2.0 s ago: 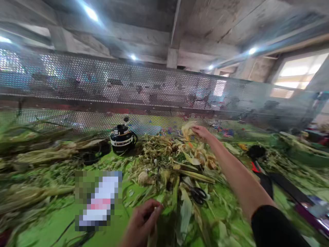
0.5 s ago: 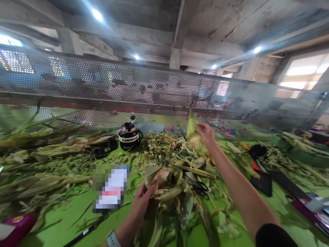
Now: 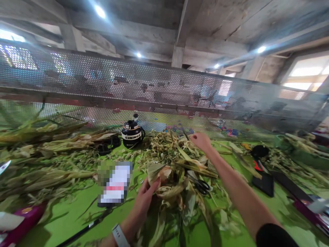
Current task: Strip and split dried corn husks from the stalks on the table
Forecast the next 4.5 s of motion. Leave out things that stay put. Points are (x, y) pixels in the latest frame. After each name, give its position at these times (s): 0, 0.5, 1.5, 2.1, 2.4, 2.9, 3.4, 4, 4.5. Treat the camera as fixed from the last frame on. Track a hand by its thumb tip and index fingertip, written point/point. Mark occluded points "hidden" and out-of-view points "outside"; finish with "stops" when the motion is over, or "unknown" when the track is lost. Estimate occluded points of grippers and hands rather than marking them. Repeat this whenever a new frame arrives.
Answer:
pale folded corn husk: (158, 172) (159, 171) (151, 159) hidden hidden hidden hidden hidden hidden
pointed green and white corn husk: (199, 145) (202, 164) (202, 164) (202, 164) hidden hidden hidden hidden hidden
tangled bunch of dried corn husks: (172, 145) (171, 144) (203, 109) (191, 132) (188, 143) (186, 156) (183, 158) (176, 155) (181, 154)
left hand: (161, 180)/(158, 171) (160, 180)/(159, 172) (156, 166)/(154, 164) (181, 146)/(175, 141) unknown
right hand: (190, 137)/(190, 140) (174, 141)/(174, 134) (213, 108)/(213, 101) (205, 131)/(204, 125) (194, 148)/(197, 140) (203, 144)/(197, 148) (196, 146)/(191, 148) (188, 157)/(187, 149) (189, 154)/(189, 152)

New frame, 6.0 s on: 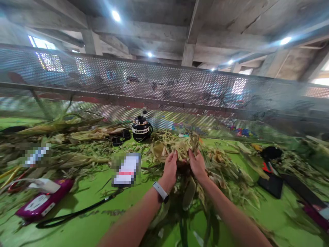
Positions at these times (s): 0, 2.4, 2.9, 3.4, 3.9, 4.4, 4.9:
tangled bunch of dried corn husks: (183, 150) (197, 149) stops
broad green and cream corn husk: hidden (174, 125) (181, 161) (174, 184) (176, 185) (182, 184) (178, 169)
left hand: (180, 150)/(181, 155) (184, 163)/(181, 162) (177, 149)/(175, 145) (174, 164)/(169, 175) (183, 193)/(182, 186) (182, 208)/(182, 199) (176, 173)/(175, 171)
right hand: (190, 148)/(189, 149) (179, 126)/(177, 126) (184, 156)/(186, 158) (179, 164)/(176, 168) (186, 162)/(182, 166) (195, 156)/(189, 164) (181, 166)/(184, 170)

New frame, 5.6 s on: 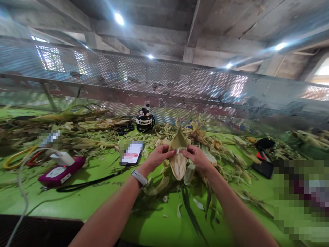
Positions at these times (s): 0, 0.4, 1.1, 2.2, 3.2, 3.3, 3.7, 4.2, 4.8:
broad green and cream corn husk: (178, 154) (179, 155) (177, 160) (177, 155) (176, 156) (176, 156) (175, 153) (223, 136) (178, 158)
left hand: (178, 153)/(177, 154) (177, 155)/(173, 157) (174, 156)/(174, 160) (173, 159)/(173, 158) (173, 159)/(173, 158) (173, 159)/(173, 158) (170, 156)/(169, 156) (169, 148)/(166, 151) (182, 162)/(176, 159)
right hand: (180, 152)/(180, 153) (180, 156)/(180, 156) (183, 159)/(179, 159) (179, 159)/(178, 159) (179, 159)/(179, 157) (179, 159)/(178, 157) (177, 156)/(177, 156) (210, 136)/(209, 139) (183, 148)/(186, 154)

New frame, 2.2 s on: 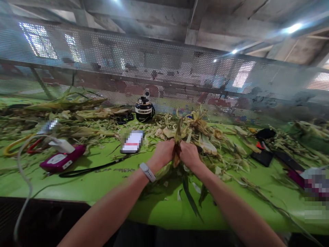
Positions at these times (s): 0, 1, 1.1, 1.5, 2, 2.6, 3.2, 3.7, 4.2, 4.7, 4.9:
broad green and cream corn husk: (177, 144) (177, 145) (177, 145) (176, 142) (226, 125) (179, 147) (179, 148) (181, 149) (184, 151) stops
left hand: (174, 148)/(174, 147) (173, 147)/(174, 147) (173, 148)/(174, 147) (171, 144)/(170, 145) (170, 137)/(166, 140) (183, 150)/(177, 147) (182, 145)/(178, 146) (182, 145)/(180, 144) (182, 147)/(180, 149) (179, 149)/(178, 152) (178, 149)/(178, 152)
right hand: (180, 148)/(179, 148) (180, 147)/(179, 146) (179, 148)/(179, 146) (178, 145)/(177, 145) (213, 124)/(211, 128) (184, 137)/(187, 143) (183, 139)/(185, 142) (183, 143)/(185, 148) (183, 146)/(186, 148) (183, 148)/(184, 151) (183, 147)/(183, 151)

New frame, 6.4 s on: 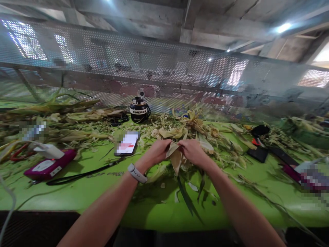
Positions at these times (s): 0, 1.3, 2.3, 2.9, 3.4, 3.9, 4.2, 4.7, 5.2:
broad green and cream corn husk: (175, 154) (185, 151) (180, 155) (178, 154) (174, 153) (181, 153) (183, 149) (186, 144) (154, 125)
left hand: (172, 151)/(169, 153) (178, 160)/(174, 163) (178, 146)/(177, 145) (178, 150)/(177, 149) (177, 152)/(176, 153) (181, 155)/(178, 153) (183, 153)/(178, 158) (181, 148)/(172, 158) (164, 129)/(166, 135)
right hand: (180, 147)/(177, 150) (194, 136)/(190, 135) (175, 146)/(178, 146) (175, 144)/(177, 143) (174, 148)/(173, 144) (172, 143)/(168, 147) (186, 130)/(185, 139) (200, 122)/(194, 130) (198, 144)/(193, 141)

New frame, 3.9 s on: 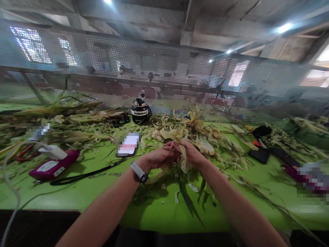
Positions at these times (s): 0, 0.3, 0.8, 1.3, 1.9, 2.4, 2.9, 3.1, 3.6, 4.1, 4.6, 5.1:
broad green and cream corn husk: (181, 154) (184, 150) (187, 145) (154, 126) (173, 134) (166, 129) (170, 134) (168, 131) (165, 130) hidden hidden hidden
corn husk with long green tip: hidden hidden hidden (184, 141) (178, 146) (175, 142) (177, 142) (176, 140) (174, 142) (175, 139) (176, 140) (175, 142)
left hand: (182, 155)/(178, 154) (184, 154)/(179, 159) (182, 149)/(173, 159) (165, 130)/(166, 135) (178, 145)/(176, 150) (173, 137)/(174, 140) (173, 141)/(173, 142) (171, 138)/(171, 140) (170, 137)/(170, 140) (176, 140)/(175, 141) (177, 144)/(177, 144) (174, 148)/(177, 149)
right hand: (173, 143)/(169, 148) (187, 131)/(186, 139) (200, 123)/(195, 131) (199, 145)/(194, 142) (198, 136)/(193, 136) (171, 145)/(176, 145) (179, 145)/(181, 149) (171, 152)/(172, 151) (172, 146)/(178, 147) (177, 143)/(180, 145) (177, 146)/(179, 147) (176, 148)/(180, 150)

